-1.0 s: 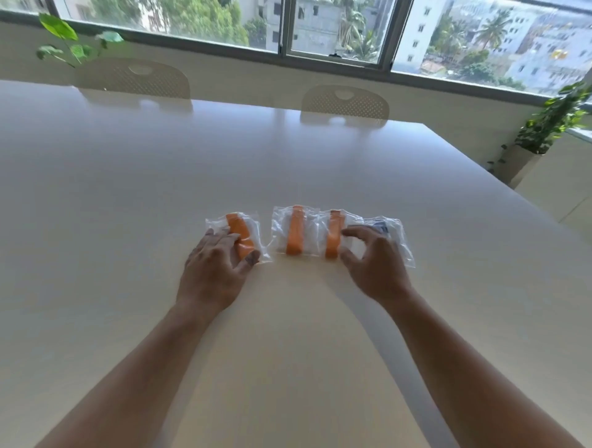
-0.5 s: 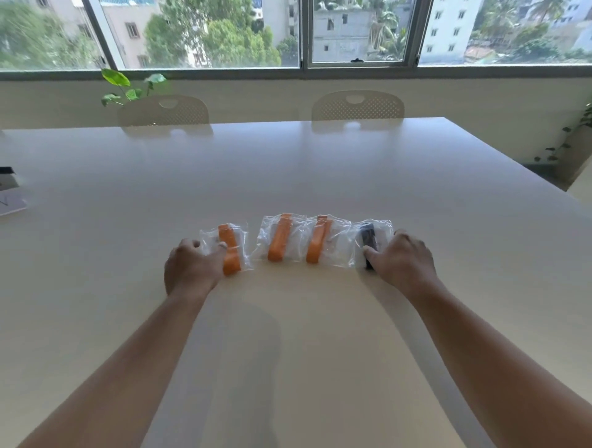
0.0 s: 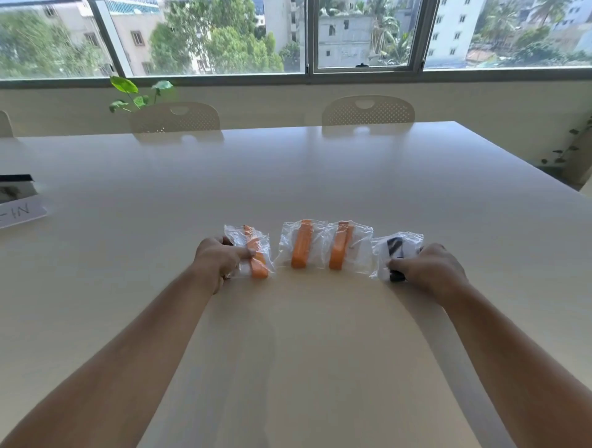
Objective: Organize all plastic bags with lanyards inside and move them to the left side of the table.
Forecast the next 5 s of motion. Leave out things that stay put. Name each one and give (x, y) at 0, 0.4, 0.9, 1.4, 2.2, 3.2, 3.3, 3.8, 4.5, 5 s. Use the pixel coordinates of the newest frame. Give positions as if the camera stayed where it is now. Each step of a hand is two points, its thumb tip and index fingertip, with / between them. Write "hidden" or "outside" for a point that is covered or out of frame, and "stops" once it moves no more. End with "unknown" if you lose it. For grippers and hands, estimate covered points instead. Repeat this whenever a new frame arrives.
clear bag with orange lanyard: (253, 251) (278, 220) (302, 236) (292, 242) (309, 241) (259, 243) (239, 244) (158, 265) outside outside
clear bag with orange lanyard: (302, 244) (302, 244) (302, 244) (294, 247) (311, 246) (261, 246) (241, 247) (160, 268) outside outside
clear bag with orange lanyard: (342, 246) (342, 246) (342, 246) (342, 246) (341, 250) (305, 244) (292, 245) (226, 272) (61, 270) outside
clear bag with black lanyard: (396, 257) (406, 250) (411, 248) (402, 243) (356, 238) (318, 243) (303, 245) (237, 273) (62, 269) outside
left hand: (256, 256)/(241, 250) (275, 223)/(273, 218) (315, 235)/(291, 232) (302, 245)/(290, 241) (311, 234)/(311, 234) (259, 237)/(264, 235) (238, 237)/(246, 235) (151, 257)/(161, 253) outside outside
right hand: (391, 266)/(409, 272) (405, 254)/(418, 263) (413, 250)/(423, 257) (398, 250)/(402, 251) (356, 243)/(358, 244) (315, 243)/(313, 239) (301, 244)/(298, 241) (236, 269)/(233, 268) (71, 269)/(69, 266) (4, 257)/(11, 254)

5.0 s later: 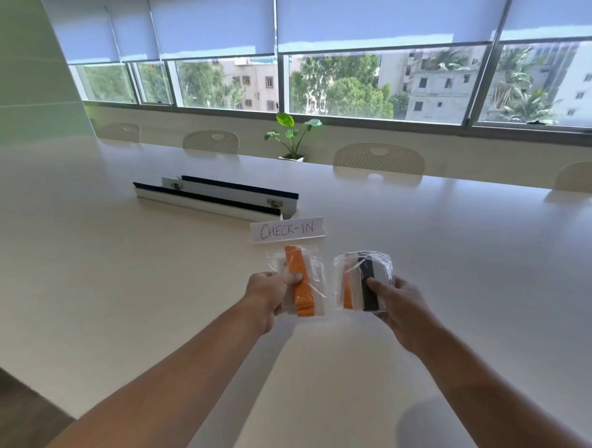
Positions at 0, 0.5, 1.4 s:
clear bag with orange lanyard: (299, 281) (291, 259) (291, 254)
clear bag with orange lanyard: (302, 284) (294, 262) (293, 257)
clear bag with orange lanyard: (351, 282) (324, 262) (323, 260)
clear bag with black lanyard: (368, 282) (337, 257) (333, 254)
left hand: (304, 276)/(293, 278) (295, 254)/(285, 257) (299, 257)/(284, 233)
right hand: (368, 281)/(367, 279) (337, 257)/(339, 252) (323, 258)/(329, 238)

